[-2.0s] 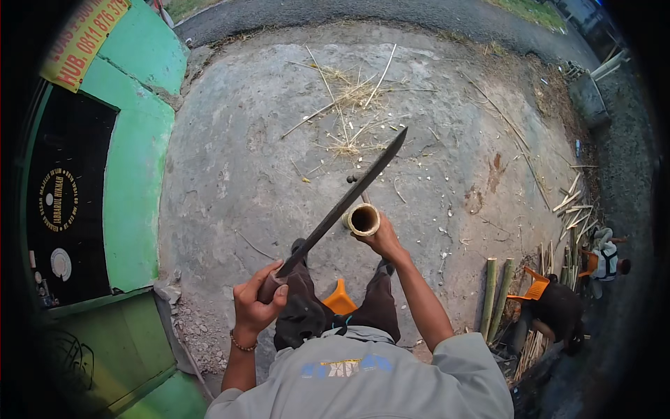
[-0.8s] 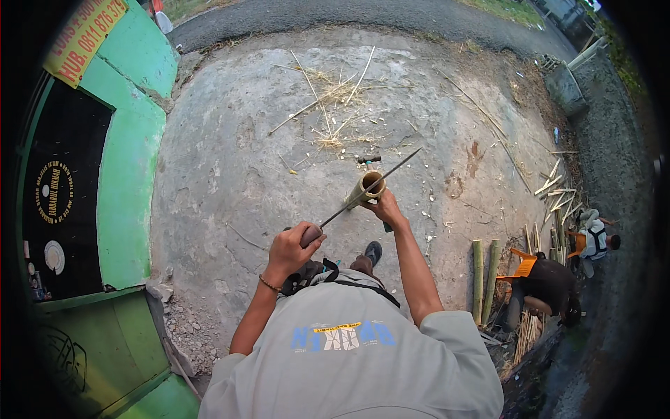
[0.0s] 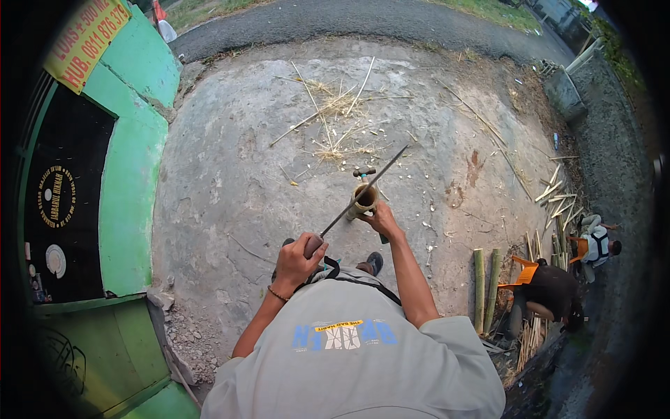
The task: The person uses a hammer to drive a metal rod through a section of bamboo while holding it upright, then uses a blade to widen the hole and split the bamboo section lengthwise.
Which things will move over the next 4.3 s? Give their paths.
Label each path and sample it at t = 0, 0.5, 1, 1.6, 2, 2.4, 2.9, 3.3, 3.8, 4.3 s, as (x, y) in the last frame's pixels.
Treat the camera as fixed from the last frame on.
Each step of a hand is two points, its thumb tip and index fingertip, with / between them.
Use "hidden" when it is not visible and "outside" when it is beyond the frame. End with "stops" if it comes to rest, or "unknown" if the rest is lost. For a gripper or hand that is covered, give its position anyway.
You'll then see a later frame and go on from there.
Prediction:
machete with brown handle: (351, 205) (356, 211) (361, 217) (369, 214) (369, 216) (372, 214) (372, 211) (380, 218) (378, 218) (370, 206)
hammer with teal-banded handle: (373, 199) (374, 201) (405, 238) (412, 215) (424, 216) (487, 223) (488, 220) (434, 205) (430, 211) (433, 212)
left hand: (327, 242)/(316, 239) (330, 245)/(317, 240) (340, 254)/(324, 252) (345, 251)/(330, 249) (344, 252)/(328, 250) (346, 252)/(330, 250) (343, 252)/(330, 246) (347, 258)/(334, 250) (343, 260)/(332, 251) (341, 249)/(327, 246)
right hand: (358, 214)/(362, 188) (360, 215)/(366, 188) (398, 235)/(398, 234) (412, 232)/(411, 226) (425, 231)/(427, 231) (466, 239)/(454, 240) (471, 235)/(457, 238) (428, 218)/(426, 228) stops

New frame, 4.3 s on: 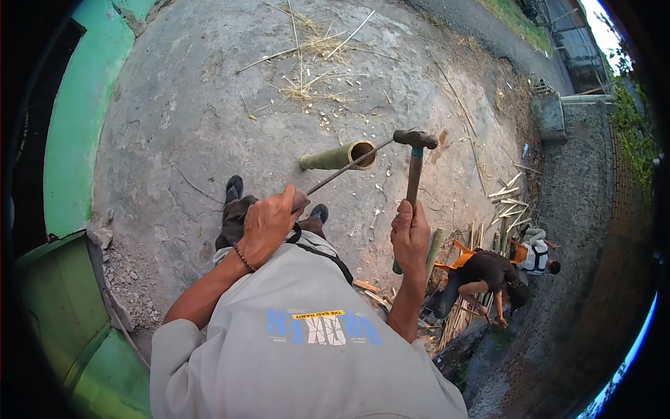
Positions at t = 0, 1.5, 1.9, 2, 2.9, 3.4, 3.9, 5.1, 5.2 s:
machete with brown handle: (343, 169) (347, 174) (342, 173) (338, 176) (336, 175) (340, 176) (338, 170) (331, 154) (331, 155)
hammer with teal-banded handle: (411, 193) (394, 205) (375, 207) (384, 211) (380, 209) (371, 208) (378, 199) (372, 180) (374, 180)
left hand: (302, 210)/(287, 205) (301, 215)/(290, 207) (301, 204)/(285, 200) (298, 203)/(281, 201) (293, 197)/(278, 194) (293, 183)/(282, 181) (291, 184)/(280, 180) (285, 173)/(272, 171) (286, 174)/(273, 172)
right hand: (404, 202)/(400, 209) (390, 221)/(388, 226) (369, 217)/(370, 225) (379, 224)/(376, 230) (374, 226)/(375, 232) (370, 217)/(372, 224) (374, 217)/(373, 225) (379, 196)/(379, 208) (377, 196)/(377, 208)

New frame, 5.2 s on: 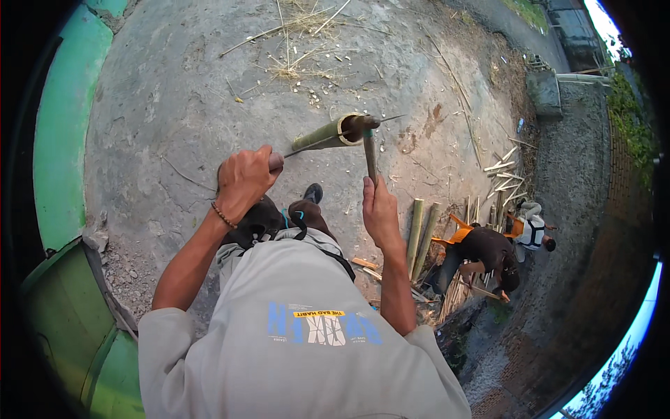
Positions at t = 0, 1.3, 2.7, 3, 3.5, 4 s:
machete with brown handle: (325, 139) (319, 154) (319, 168) (315, 142) (324, 146) (321, 144)
hammer with teal-banded handle: (372, 166) (397, 199) (369, 163) (416, 149) (377, 178) (475, 238)
hollow green bamboo section: (325, 136) (325, 136) (334, 156) (332, 142) (335, 149) (332, 148)
left hand: (278, 162)/(264, 161) (282, 180)/(263, 183) (286, 202)/(273, 202) (274, 160)/(260, 156) (274, 155)/(260, 151) (271, 151)/(256, 149)
right hand: (375, 183)/(376, 195) (385, 211)/(379, 214) (364, 161)/(353, 172) (405, 156)/(398, 161) (371, 191)/(373, 190) (444, 230)/(430, 219)

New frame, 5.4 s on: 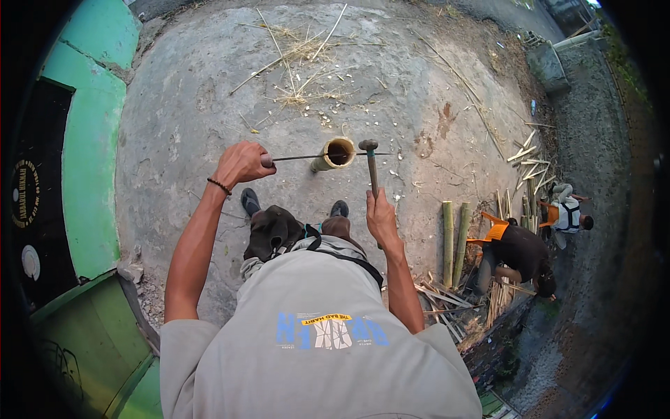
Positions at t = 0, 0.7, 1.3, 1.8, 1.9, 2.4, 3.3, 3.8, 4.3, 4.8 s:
machete with brown handle: (316, 156) (314, 150) (309, 141) (312, 131) (314, 133) (306, 135) (310, 135) (311, 133) (308, 139) (309, 151)
hammer with teal-banded handle: (374, 183) (385, 183) (383, 172) (402, 154) (384, 160) (333, 159) (362, 171) (349, 159) (375, 174) (446, 151)
hollow green bamboo section: (330, 158) (327, 153) (323, 145) (323, 132) (323, 134) (316, 137) (316, 135) (319, 131) (319, 137) (323, 146)
left hand: (271, 162)/(259, 159) (268, 157)/(256, 154) (264, 155)/(250, 154) (278, 160)/(268, 163) (279, 164)/(271, 167) (274, 169)/(268, 169) (275, 166)/(273, 165) (278, 167)/(273, 169) (276, 173)/(268, 175) (272, 177)/(264, 178)
right hand: (374, 189)/(378, 193) (381, 183)/(379, 194) (378, 173)/(376, 185) (397, 170)/(381, 177) (386, 172)/(368, 181) (340, 173)/(344, 184) (359, 186)/(358, 196) (336, 175)/(339, 178) (368, 180)/(367, 194) (405, 156)/(400, 157)

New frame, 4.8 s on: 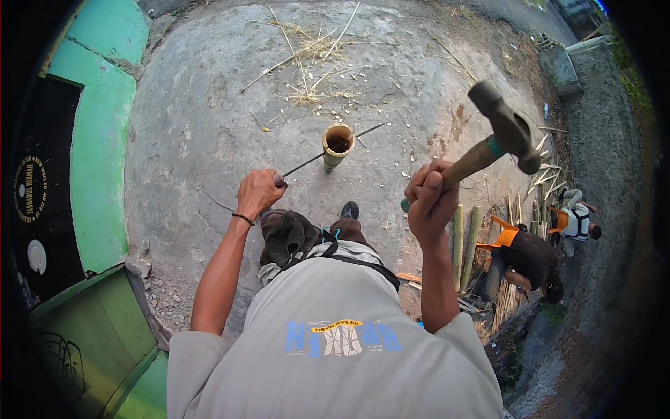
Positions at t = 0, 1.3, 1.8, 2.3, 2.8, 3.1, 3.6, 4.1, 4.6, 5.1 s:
machete with brown handle: (320, 155) (324, 150) (323, 150) (315, 143) (320, 135) (317, 140) (321, 148) (365, 169) (376, 193) (370, 184)
hammer with teal-banded handle: (464, 166) (442, 163) (404, 162) (383, 166) (380, 165) (427, 131) (388, 168) (422, 134) (404, 135) (391, 124)
hollow green bamboo section: (335, 150) (337, 147) (336, 147) (332, 142) (337, 136) (334, 140) (336, 143) (368, 144) (368, 164) (359, 158)
left hand: (282, 181)/(274, 182) (282, 170)/(273, 170) (280, 168)/(271, 168) (270, 161)/(263, 159) (276, 156)/(267, 154) (275, 159)/(265, 157) (287, 174)/(275, 173) (370, 196)/(360, 201) (344, 168)/(334, 165) (251, 172)/(248, 176)
right hand: (422, 169)/(416, 169) (415, 170)/(407, 175) (397, 167)/(392, 173) (375, 171)/(378, 174) (382, 170)/(384, 173) (416, 143)/(404, 154) (383, 171)/(375, 184) (406, 133)/(414, 143) (385, 152)/(397, 149) (375, 141)/(386, 136)

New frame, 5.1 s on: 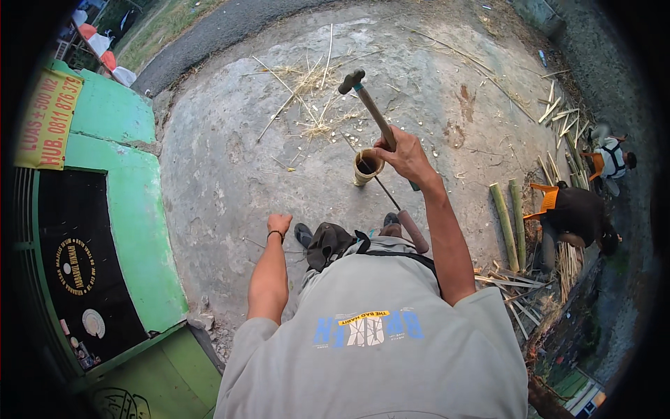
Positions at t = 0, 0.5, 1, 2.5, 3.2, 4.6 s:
machete with brown handle: (383, 189) (378, 170) (384, 155) (389, 137) (372, 133) (367, 136)
hammer with teal-banded handle: (383, 128) (348, 113) (389, 92) (383, 163) (396, 136) (375, 166)
hollow green bamboo section: (365, 169) (356, 166) (355, 162) (355, 159) (345, 158) (342, 156)
left hand: (286, 210)/(284, 214) (346, 168)/(324, 131) (360, 163)/(355, 126) (366, 157)/(350, 127) (353, 153)/(331, 124) (346, 154)/(326, 128)
right hand: (374, 148)/(383, 141) (355, 136)/(358, 124) (383, 114)/(390, 116) (382, 168)/(389, 170) (395, 156)/(397, 158) (377, 180)/(384, 182)

